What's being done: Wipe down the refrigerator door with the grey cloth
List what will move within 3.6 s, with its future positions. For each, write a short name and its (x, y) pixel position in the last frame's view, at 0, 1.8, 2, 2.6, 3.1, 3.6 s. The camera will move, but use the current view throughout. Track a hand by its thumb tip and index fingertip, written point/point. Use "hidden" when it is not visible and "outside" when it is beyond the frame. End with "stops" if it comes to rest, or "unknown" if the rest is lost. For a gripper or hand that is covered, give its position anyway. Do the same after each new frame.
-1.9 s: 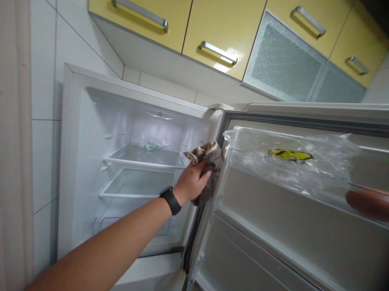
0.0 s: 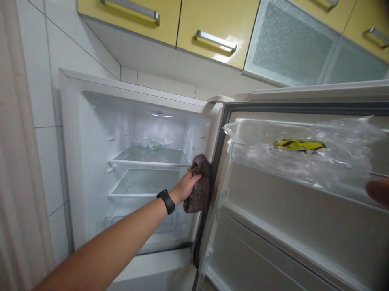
grey cloth: (199, 184) outside outside outside hidden hidden
white refrigerator door: (295, 206) (295, 206) (295, 206) (295, 206) (295, 206) (267, 217)
left hand: (202, 175)/(205, 172) outside outside unknown

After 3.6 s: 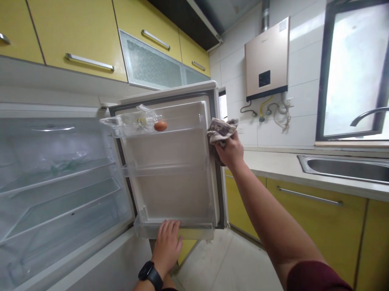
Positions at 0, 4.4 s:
left hand: (177, 237)/(181, 224) (169, 246)/(178, 227)

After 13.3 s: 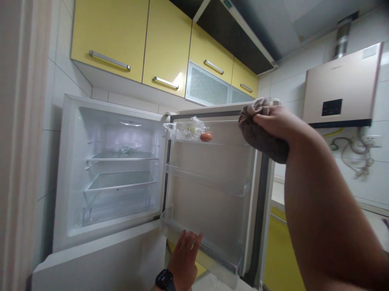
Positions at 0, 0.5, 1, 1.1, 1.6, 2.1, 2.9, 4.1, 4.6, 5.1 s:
grey cloth: (260, 131) (219, 131) (242, 131) (237, 127) (171, 127) (182, 129) (261, 178) (200, 234) (200, 236) (200, 238)
white refrigerator door: (210, 179) (210, 179) (211, 179) (212, 178) (216, 175) (215, 178) (212, 176) (217, 171) stops
left hand: (190, 264)/(202, 235) (192, 264)/(202, 235) (202, 261)/(205, 234) (204, 262)/(205, 234) (205, 261)/(205, 233) (199, 263)/(202, 234) (195, 261)/(205, 232) (191, 283)/(190, 242) unknown
right hand: (253, 118)/(254, 121) (205, 127)/(212, 127) (232, 119)/(241, 117) (228, 113)/(236, 112) (173, 128)/(172, 127) (165, 133)/(166, 132) (255, 192)/(255, 183) (191, 225)/(191, 226) unknown

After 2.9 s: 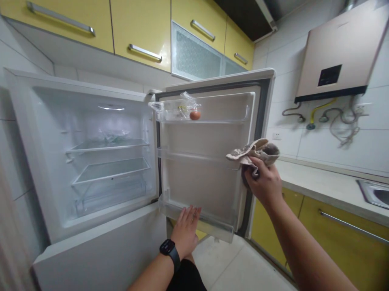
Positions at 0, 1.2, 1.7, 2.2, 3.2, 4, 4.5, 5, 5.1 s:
grey cloth: (255, 154) (197, 211) (197, 213) (197, 215) (178, 198) (215, 214) (199, 211) (178, 206) (174, 202)
white refrigerator door: (205, 158) (210, 152) (209, 152) (208, 153) (210, 154) (211, 151) stops
left hand: (193, 236)/(201, 210) (190, 253)/(188, 220) unknown
right hand: (249, 169)/(249, 159) (187, 205)/(188, 205) unknown

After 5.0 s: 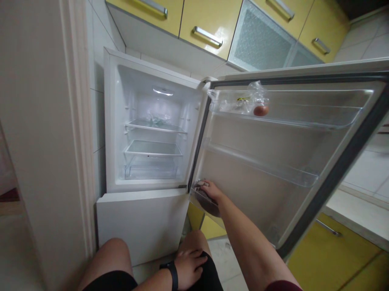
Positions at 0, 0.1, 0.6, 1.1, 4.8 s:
grey cloth: (207, 200) (204, 195) (210, 203) (242, 214) (182, 178)
white refrigerator door: (261, 158) (260, 157) (257, 157) (252, 157) (247, 158)
left hand: (202, 272)/(209, 259) (201, 271)/(208, 259) (199, 271)/(205, 258) (199, 270)/(205, 259) (185, 167)/(180, 160)
right hand: (200, 186)/(198, 184) (203, 182)/(201, 179) (203, 196)/(203, 194) (244, 211)/(236, 204) (190, 241)/(187, 241)

